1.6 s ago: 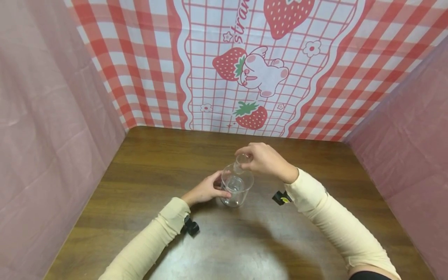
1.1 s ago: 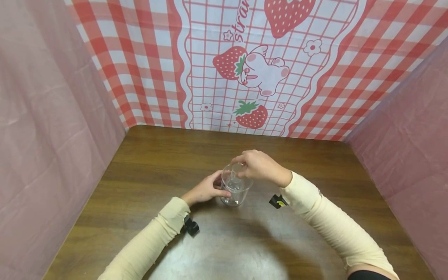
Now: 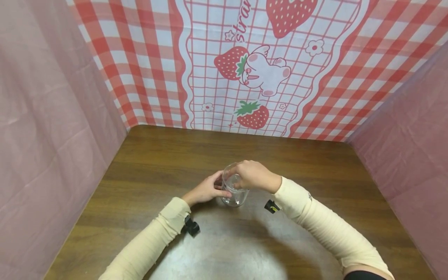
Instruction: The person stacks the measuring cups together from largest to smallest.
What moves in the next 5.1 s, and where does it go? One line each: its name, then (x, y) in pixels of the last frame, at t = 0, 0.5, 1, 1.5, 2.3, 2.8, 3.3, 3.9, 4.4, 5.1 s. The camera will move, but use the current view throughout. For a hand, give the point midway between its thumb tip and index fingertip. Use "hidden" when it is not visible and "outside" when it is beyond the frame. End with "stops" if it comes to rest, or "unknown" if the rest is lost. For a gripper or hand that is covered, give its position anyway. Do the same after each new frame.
right hand: (235, 182) (233, 183) (233, 183) (233, 183) (233, 179) (233, 175) (239, 168) (247, 165) (252, 167) (251, 175)

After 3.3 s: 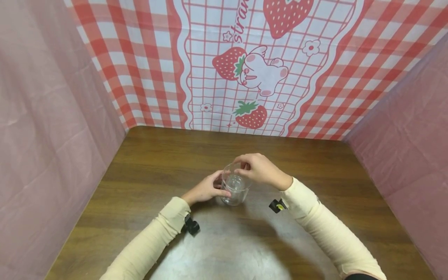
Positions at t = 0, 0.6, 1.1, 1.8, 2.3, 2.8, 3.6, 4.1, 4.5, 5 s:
small clear measuring cup: (234, 187) (234, 187) (234, 187) (234, 187) (234, 187) (234, 187) (236, 187) (236, 182) (237, 173) (237, 170)
large clear measuring cup: (236, 184) (236, 184) (236, 184) (236, 184) (236, 184) (236, 184) (237, 184) (237, 179) (237, 170) (238, 167)
left hand: (235, 182) (235, 182) (234, 182) (235, 183) (235, 183) (235, 183) (235, 184) (235, 179) (236, 170) (237, 166)
right hand: (238, 167) (246, 165) (251, 166) (250, 174) (251, 181) (249, 185) (246, 183) (246, 178) (246, 168) (245, 165)

